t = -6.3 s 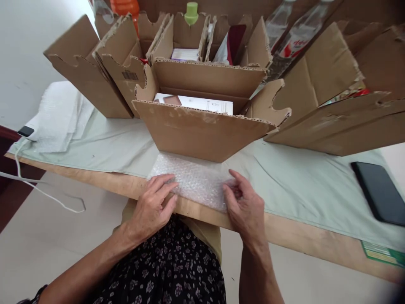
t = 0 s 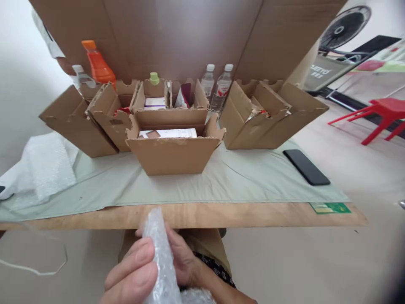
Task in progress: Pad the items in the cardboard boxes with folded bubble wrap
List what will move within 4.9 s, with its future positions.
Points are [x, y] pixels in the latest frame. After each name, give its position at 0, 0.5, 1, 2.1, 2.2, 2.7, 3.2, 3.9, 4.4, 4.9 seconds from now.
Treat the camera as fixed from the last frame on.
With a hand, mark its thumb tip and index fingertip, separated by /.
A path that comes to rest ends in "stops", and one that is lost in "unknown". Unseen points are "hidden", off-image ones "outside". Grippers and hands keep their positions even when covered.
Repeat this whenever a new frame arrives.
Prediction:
long bubble wrap sheet: hidden [232, 201] [226, 193] [226, 178] [224, 178] [223, 181] [224, 184] [226, 183] [225, 186] [230, 190]
right hand: [164, 224]/[138, 244] [240, 162]/[234, 153] [248, 181]/[239, 172] [246, 218]/[241, 204] [239, 218]/[233, 209] [243, 215]/[233, 208] [241, 220]/[236, 209] [239, 212]/[234, 207] [237, 213]/[233, 205] [234, 211]/[232, 198]

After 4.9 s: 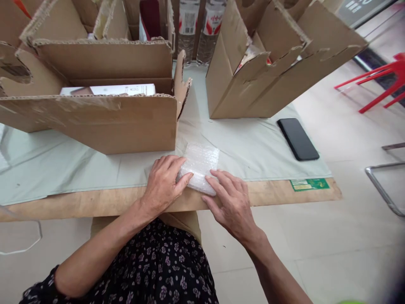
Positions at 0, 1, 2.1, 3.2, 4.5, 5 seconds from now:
long bubble wrap sheet: [200, 169] [182, 190] [172, 22] [148, 86] [232, 169] [248, 183]
cardboard box with white carton: [104, 103] [104, 103] [104, 103] [104, 103] [184, 168] [212, 166]
left hand: [188, 171]/[188, 161] [188, 189]/[191, 175] [160, 190]/[165, 179] [124, 182]/[123, 170] [142, 188]/[137, 164] [158, 163]/[156, 147]
right hand: [205, 191]/[204, 178] [198, 213]/[199, 191] [198, 23]/[192, 8] [194, 48]/[195, 70] [215, 196]/[216, 189] unknown

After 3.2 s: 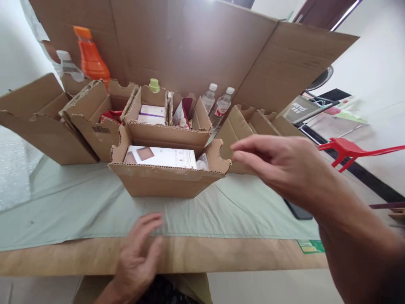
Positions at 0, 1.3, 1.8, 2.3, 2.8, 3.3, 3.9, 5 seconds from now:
long bubble wrap sheet: [202, 162] [262, 235] [273, 248] [280, 233] [253, 213] [226, 169] hidden hidden
cardboard box with white carton: [166, 165] [220, 227] [241, 228] [255, 204] [243, 184] [229, 153] [226, 143] [224, 136]
left hand: [156, 234]/[161, 222] [178, 245]/[173, 216] [189, 217]/[187, 199] [217, 196]/[206, 170] [221, 200]/[214, 175] [208, 189]/[204, 168] [198, 187]/[197, 167] [205, 191]/[205, 171]
right hand: [244, 157]/[239, 163] [243, 259]/[238, 249] unknown

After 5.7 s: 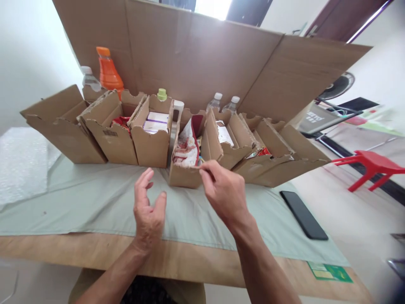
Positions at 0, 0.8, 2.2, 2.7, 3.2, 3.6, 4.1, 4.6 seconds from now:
short bubble wrap sheet: [22, 165] [22, 165] [22, 165] [11, 160] [53, 200] [128, 223] [141, 222] [139, 235]
cardboard box with red-white pouch: [192, 152] [217, 218] [195, 172] stops
left hand: [162, 190]/[153, 171] [168, 226]/[161, 211] [130, 210]/[131, 191] [39, 188]/[39, 182] [86, 207]/[85, 212] [163, 248]/[166, 237] [109, 204]/[106, 196] [109, 217]/[106, 212]
right hand: [203, 170]/[199, 174] [254, 258]/[245, 229] [218, 216]/[217, 202] [218, 227]/[217, 211] [191, 244]/[188, 227] [183, 233]/[185, 214] [169, 227]/[173, 215] [171, 229]/[165, 221]

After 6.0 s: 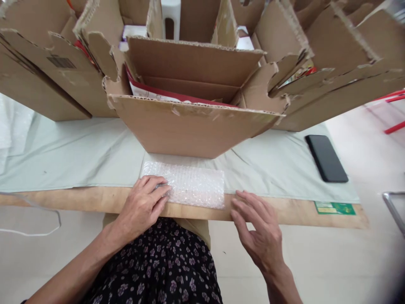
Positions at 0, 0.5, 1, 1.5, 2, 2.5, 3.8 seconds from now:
short bubble wrap sheet: [185, 185] [181, 185] [179, 203] [129, 195] [105, 178] [102, 176] [82, 182]
left hand: [164, 193]/[172, 190] [146, 186]/[144, 178] [144, 190]/[146, 188] [111, 161]/[115, 140] [113, 170]/[123, 159] [113, 208]/[126, 201] [113, 198]/[116, 189]
right hand: [233, 207]/[231, 200] [215, 179]/[216, 181] [211, 191]/[210, 176] [179, 209]/[172, 196] [157, 214]/[147, 204] [148, 211]/[142, 204] [140, 189]/[133, 188]

